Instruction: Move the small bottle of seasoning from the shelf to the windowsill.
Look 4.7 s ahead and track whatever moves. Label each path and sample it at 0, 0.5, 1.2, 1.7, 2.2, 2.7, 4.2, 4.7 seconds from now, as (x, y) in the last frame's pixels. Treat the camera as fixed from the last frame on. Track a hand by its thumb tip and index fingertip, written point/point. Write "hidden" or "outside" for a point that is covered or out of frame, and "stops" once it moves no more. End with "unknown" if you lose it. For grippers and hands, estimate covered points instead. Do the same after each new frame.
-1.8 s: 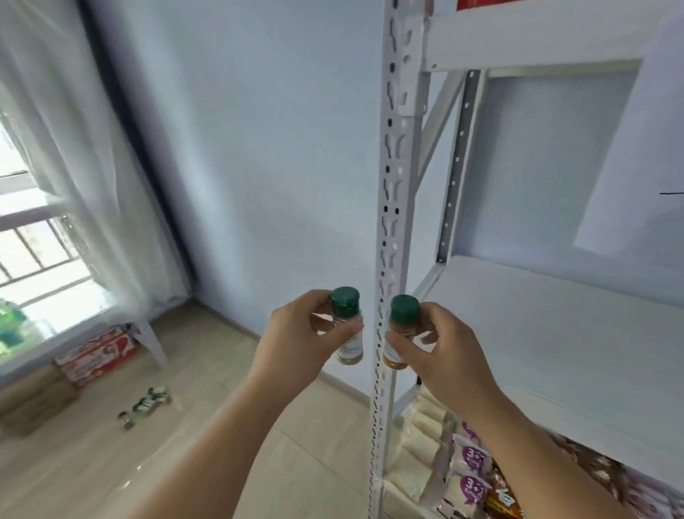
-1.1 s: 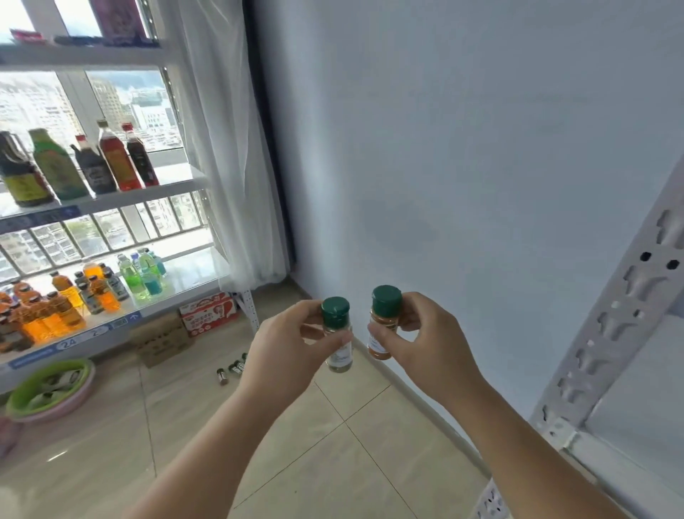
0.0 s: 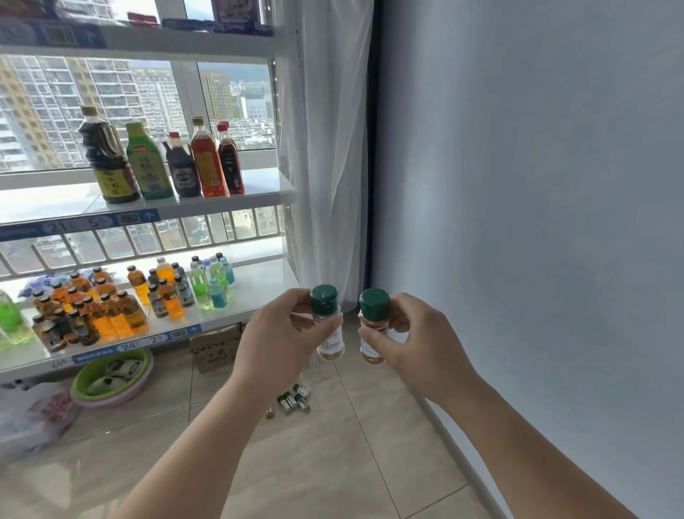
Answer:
small green-capped seasoning bottle: (328, 322) (258, 267) (262, 203) (247, 185) (237, 176) (236, 174) (249, 173) (248, 174)
small green-capped seasoning bottle: (373, 326) (290, 266) (285, 204) (269, 184) (253, 169) (249, 169) hidden hidden
left hand: (340, 317)/(326, 299) (263, 261)/(256, 247) (266, 197)/(260, 190) (251, 181)/(246, 173) (241, 171)/(236, 165) (239, 170)/(233, 163) (249, 167)/(246, 160) (247, 170)/(243, 163)
right hand: (362, 332)/(371, 321) (281, 271)/(289, 260) (280, 208)/(285, 203) (264, 187)/(267, 183) (249, 169)/(253, 167) (245, 171)/(249, 168) (285, 181)/(286, 178) (288, 180)/(288, 178)

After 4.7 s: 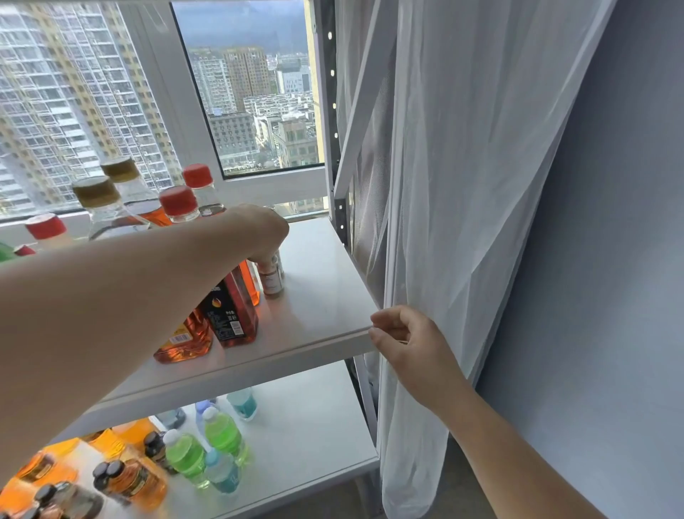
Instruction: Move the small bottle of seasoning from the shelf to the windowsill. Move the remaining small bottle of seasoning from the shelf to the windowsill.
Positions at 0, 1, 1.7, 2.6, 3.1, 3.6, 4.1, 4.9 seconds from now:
left hand: (267, 268)/(256, 252) (311, 333)/(311, 317) (329, 445)/(325, 421) outside unknown
right hand: (373, 328)/(372, 317) (346, 352)/(344, 340) (380, 421)/(382, 393) unknown

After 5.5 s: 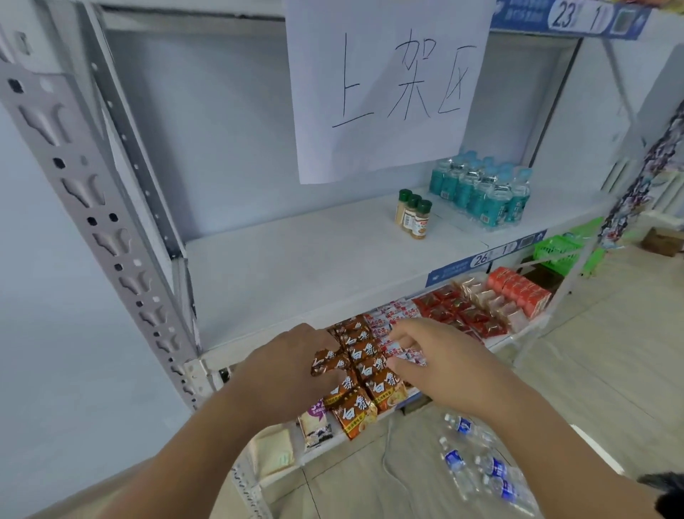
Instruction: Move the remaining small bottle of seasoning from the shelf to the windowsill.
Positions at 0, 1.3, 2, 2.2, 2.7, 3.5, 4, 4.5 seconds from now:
small green-capped seasoning bottle: (421, 219) (421, 219) (421, 219) (416, 216) (389, 221) (321, 284) outside hidden
small green-capped seasoning bottle: (411, 213) (411, 213) (411, 213) (411, 213) (410, 214) (357, 254) (200, 445) outside
left hand: (348, 363)/(342, 339) (412, 238)/(402, 236) (434, 206)/(416, 206) (426, 203)/(414, 205) (398, 205)/(388, 206) (331, 266)/(319, 266) outside unknown
right hand: (386, 356)/(386, 332) (442, 227)/(440, 221) (448, 217)/(443, 210) (438, 216)/(434, 207) (404, 210)/(411, 206) (358, 247)/(353, 236) (183, 456)/(177, 428) unknown

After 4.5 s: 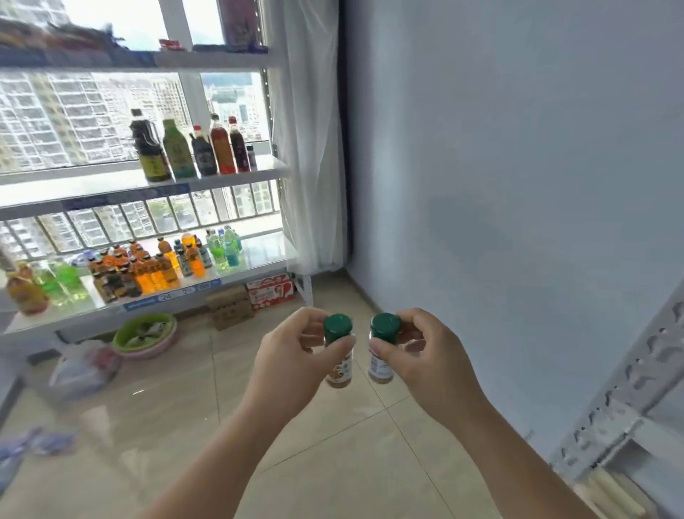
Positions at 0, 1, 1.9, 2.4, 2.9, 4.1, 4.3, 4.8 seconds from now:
small green-capped seasoning bottle: (339, 351) (294, 223) (246, 182) (250, 171) (251, 158) (236, 150) stops
small green-capped seasoning bottle: (383, 348) (320, 222) (266, 182) (265, 166) (264, 154) (250, 151) stops
left hand: (353, 340)/(340, 326) (298, 218)/(284, 217) (252, 180)/(246, 177) (254, 172)/(249, 169) (253, 158)/(249, 156) (240, 150)/(236, 148) stops
right hand: (370, 342)/(382, 328) (313, 224)/(316, 216) (263, 184)/(266, 179) (262, 171)/(263, 165) (261, 157)/(263, 154) (248, 154)/(252, 154) (248, 155)/(252, 154) (256, 158)/(260, 153)

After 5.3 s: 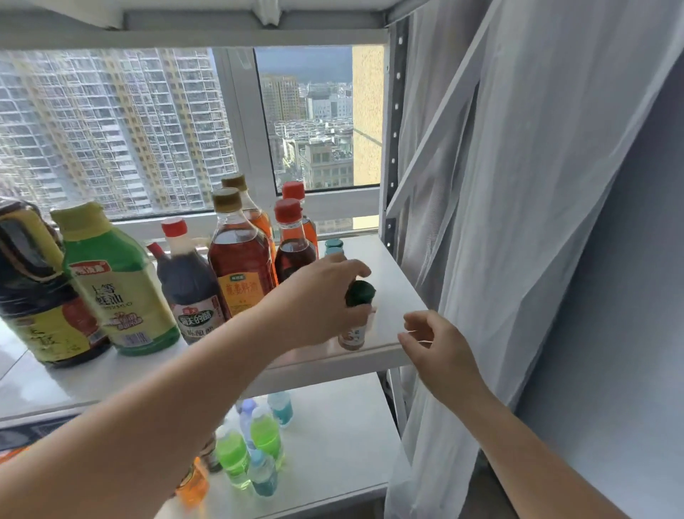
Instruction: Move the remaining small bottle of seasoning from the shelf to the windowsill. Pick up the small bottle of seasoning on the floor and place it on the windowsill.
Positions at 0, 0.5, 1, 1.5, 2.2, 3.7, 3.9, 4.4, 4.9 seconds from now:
small green-capped seasoning bottle: (356, 316) (350, 314) (344, 307) stops
left hand: (373, 302)/(372, 271) (351, 294)/(344, 285) (336, 278)/(335, 277) (343, 277)/(334, 272) (381, 469)/(372, 437) unknown
right hand: (402, 332)/(404, 316) (429, 359)/(426, 346) (442, 368)/(442, 356) (447, 375)/(447, 363) (433, 444)/(435, 410) unknown

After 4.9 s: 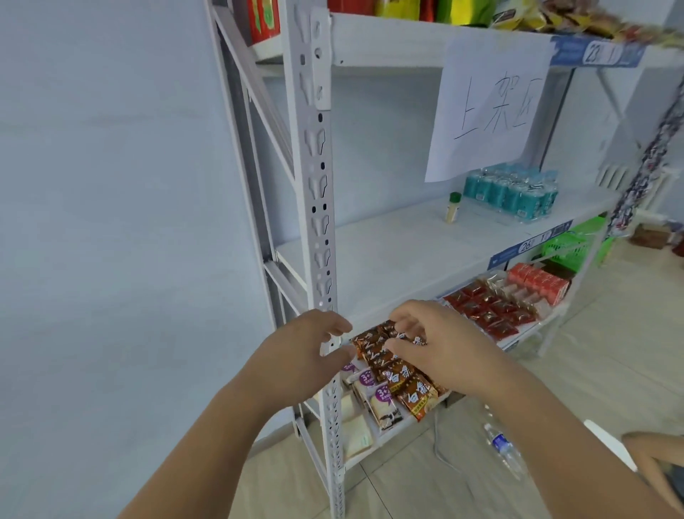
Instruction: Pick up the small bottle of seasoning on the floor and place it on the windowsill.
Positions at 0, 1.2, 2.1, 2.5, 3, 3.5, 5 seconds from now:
small green-capped bottle of pale seasoning: (452, 208) (452, 208) (435, 215) (392, 252) outside hidden hidden
left hand: (354, 342)/(352, 324) (443, 242)/(436, 239) (436, 243)/(422, 239) (411, 267)/(399, 261) outside unknown
right hand: (387, 340)/(388, 315) (470, 201)/(467, 194) (434, 202)/(432, 199) (392, 229)/(381, 228) outside unknown

